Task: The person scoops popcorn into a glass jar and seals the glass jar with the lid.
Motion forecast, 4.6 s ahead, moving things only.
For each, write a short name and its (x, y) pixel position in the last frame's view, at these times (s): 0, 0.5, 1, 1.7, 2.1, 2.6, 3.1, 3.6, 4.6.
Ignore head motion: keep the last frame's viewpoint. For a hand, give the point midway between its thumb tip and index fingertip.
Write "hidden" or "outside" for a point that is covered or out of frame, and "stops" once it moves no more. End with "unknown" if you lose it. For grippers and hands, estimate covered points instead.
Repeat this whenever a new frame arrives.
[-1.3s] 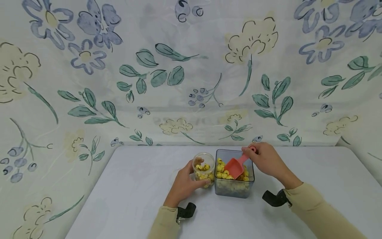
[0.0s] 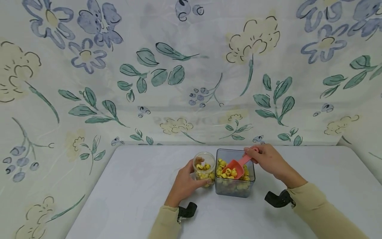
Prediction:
pink plastic scoop: (238, 167) (237, 165) (235, 166) (235, 163) (237, 162) (237, 162) (234, 160) (235, 159) (232, 153)
right hand: (234, 153) (235, 151) (233, 156) (238, 153) (240, 152) (240, 150) (239, 149) (241, 149) (239, 143)

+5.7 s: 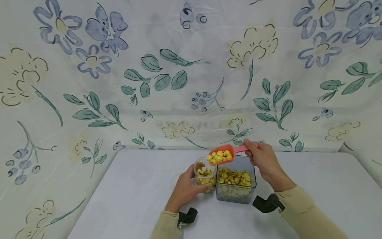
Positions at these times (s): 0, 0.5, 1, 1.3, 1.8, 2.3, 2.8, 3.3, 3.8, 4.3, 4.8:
pink plastic scoop: (226, 153) (224, 154) (222, 153) (221, 153) (225, 152) (232, 150) (241, 153) (244, 159) (244, 162) (239, 165) (238, 164)
right hand: (233, 144) (229, 145) (226, 145) (222, 143) (225, 142) (236, 141) (241, 144) (240, 150) (235, 158) (230, 167) (229, 166)

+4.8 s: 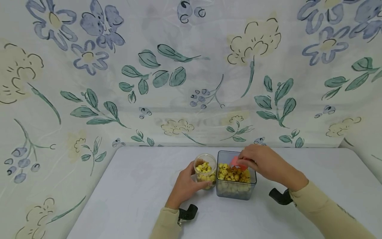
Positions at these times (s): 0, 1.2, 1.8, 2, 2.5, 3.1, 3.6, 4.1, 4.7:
right hand: (229, 164) (229, 161) (239, 151) (239, 151) (238, 155) (237, 157) (234, 157) (241, 154) (241, 158)

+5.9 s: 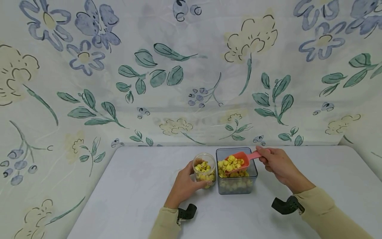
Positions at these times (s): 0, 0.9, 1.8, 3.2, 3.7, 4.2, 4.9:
pink plastic scoop: (243, 159) (245, 156) (239, 153) (225, 150) (222, 150) stops
right hand: (245, 151) (249, 147) (243, 144) (230, 141) (227, 142) stops

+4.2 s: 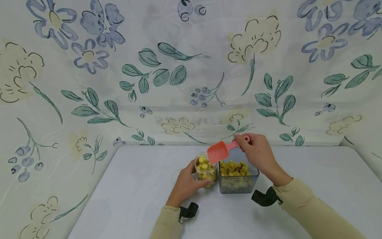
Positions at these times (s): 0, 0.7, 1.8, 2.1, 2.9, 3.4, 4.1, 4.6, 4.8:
pink plastic scoop: (222, 150) (224, 149) (239, 147) (241, 148) (245, 155) (244, 160) stops
right hand: (226, 141) (227, 140) (243, 139) (246, 139) (247, 145) (246, 150) stops

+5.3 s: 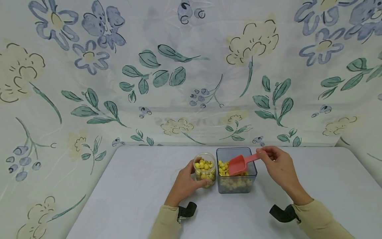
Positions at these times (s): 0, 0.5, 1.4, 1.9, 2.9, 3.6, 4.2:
left hand: (196, 167) (192, 167) (165, 164) (155, 163) (143, 167) (144, 169) unknown
right hand: (248, 149) (252, 148) (232, 151) (197, 167) (157, 181) (163, 180) (163, 182)

